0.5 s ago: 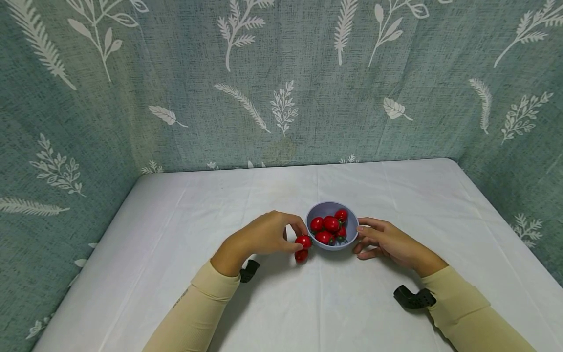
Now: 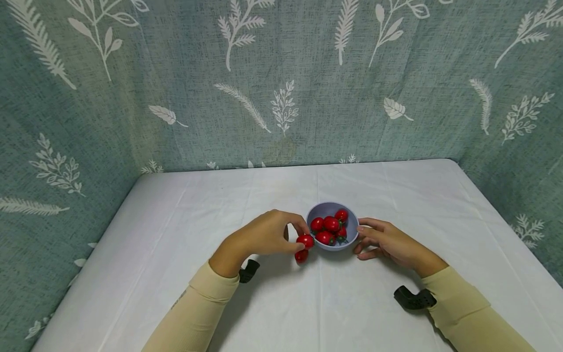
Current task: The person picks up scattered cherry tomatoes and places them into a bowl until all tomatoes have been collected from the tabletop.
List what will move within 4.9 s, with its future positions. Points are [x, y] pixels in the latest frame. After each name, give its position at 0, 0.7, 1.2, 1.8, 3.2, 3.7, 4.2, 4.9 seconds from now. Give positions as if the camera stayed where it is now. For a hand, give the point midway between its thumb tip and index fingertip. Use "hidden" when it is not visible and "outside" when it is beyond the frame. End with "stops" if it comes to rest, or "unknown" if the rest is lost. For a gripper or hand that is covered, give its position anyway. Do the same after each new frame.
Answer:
red cherry tomato: [305, 242] [310, 236] [316, 228] stops
left hand: [299, 242] [304, 237] [308, 229] [312, 227] [309, 226] [303, 222] [293, 230] [295, 248]

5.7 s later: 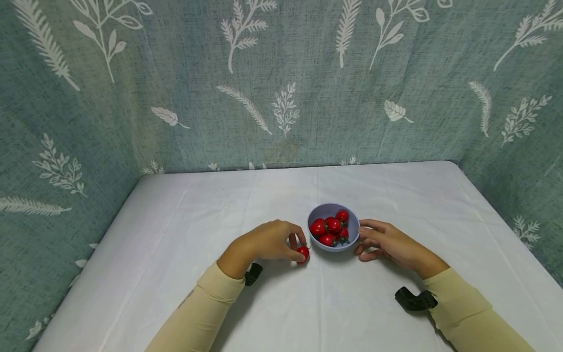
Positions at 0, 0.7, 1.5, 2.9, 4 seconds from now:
red cherry tomato: [302, 254] [302, 253] [299, 240] [322, 213] [328, 217]
left hand: [297, 254] [297, 255] [294, 242] [317, 214] [320, 214]

